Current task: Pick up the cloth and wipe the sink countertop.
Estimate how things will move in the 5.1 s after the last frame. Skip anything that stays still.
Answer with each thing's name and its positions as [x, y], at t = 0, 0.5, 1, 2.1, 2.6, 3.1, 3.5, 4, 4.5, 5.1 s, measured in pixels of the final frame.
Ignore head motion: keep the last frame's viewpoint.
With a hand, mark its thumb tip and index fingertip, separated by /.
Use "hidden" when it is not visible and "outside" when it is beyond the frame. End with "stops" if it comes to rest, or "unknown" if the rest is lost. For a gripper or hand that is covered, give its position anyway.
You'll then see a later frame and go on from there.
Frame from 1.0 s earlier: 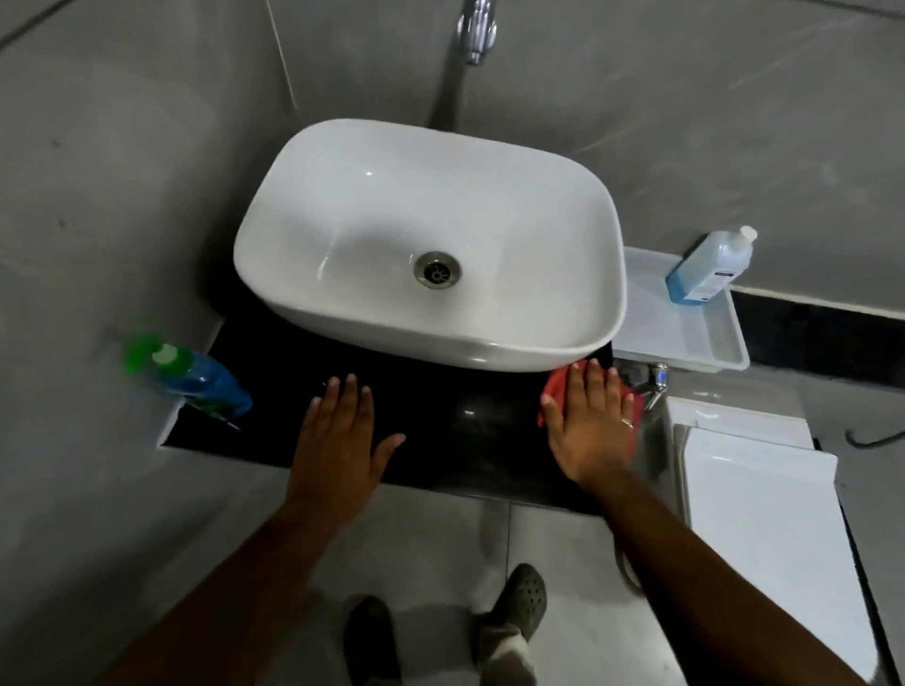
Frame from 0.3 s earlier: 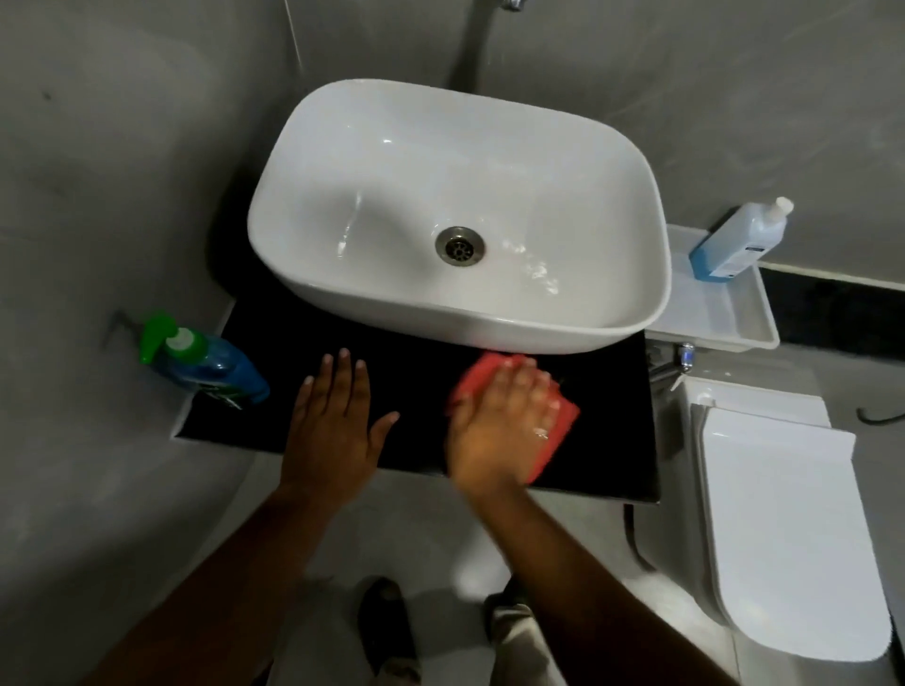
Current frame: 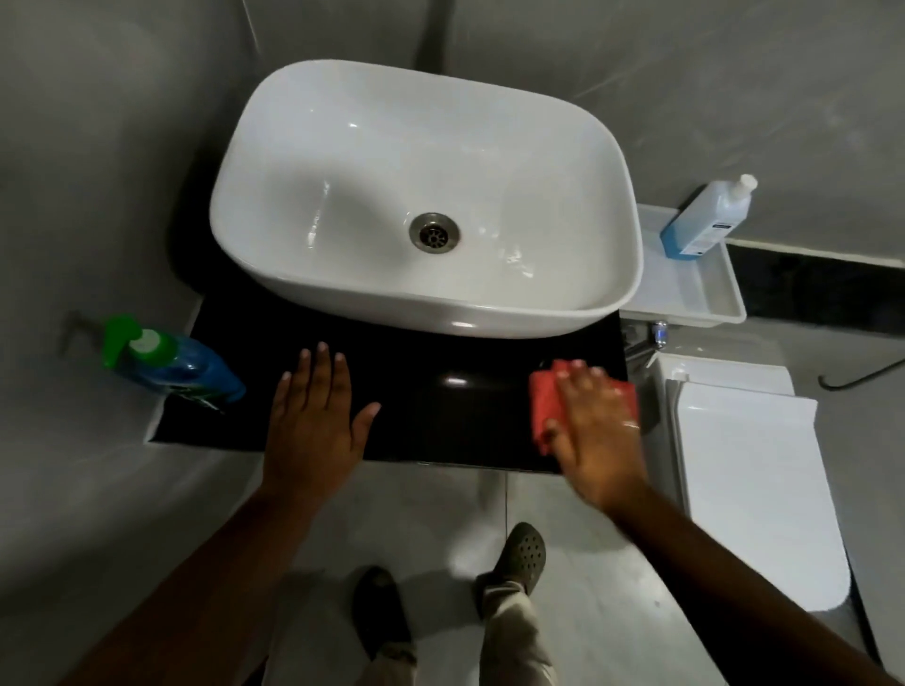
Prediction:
red cloth: [580, 407] [507, 427] [518, 432] [446, 417] [483, 409] [441, 391] [342, 378] [321, 387] [316, 372] [464, 408]
left hand: [371, 401]/[332, 365] [367, 400]/[330, 362] [368, 400]/[332, 362] [367, 401]/[332, 363] [371, 402]/[335, 368] [485, 443]/[483, 387] [409, 392]/[363, 342] [381, 402]/[338, 360] [371, 384]/[333, 338] [521, 445]/[496, 377]
right hand: [552, 420]/[565, 372] [486, 453]/[489, 393] [490, 456]/[499, 394] [404, 437]/[425, 379] [438, 407]/[481, 363] [536, 419]/[560, 387] [539, 419]/[559, 377] stops

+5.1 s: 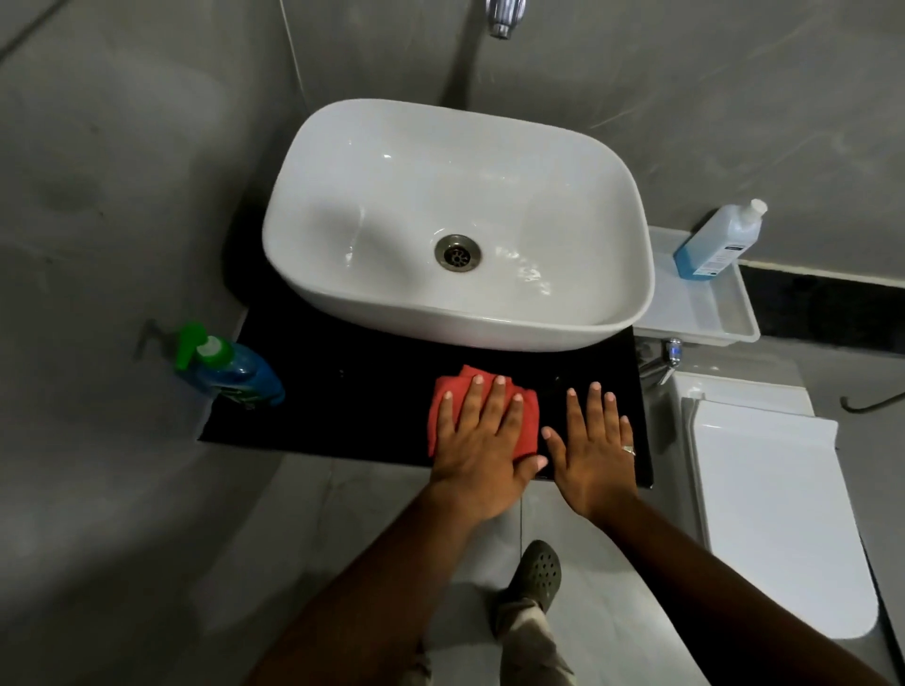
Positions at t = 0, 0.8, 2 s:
red cloth: [484, 416] [610, 450] [631, 254]
left hand: [538, 452]/[514, 387] [453, 439]/[425, 411] [658, 361]/[647, 312]
right hand: [551, 425]/[576, 390] [580, 478]/[601, 427] [620, 253]/[618, 247]

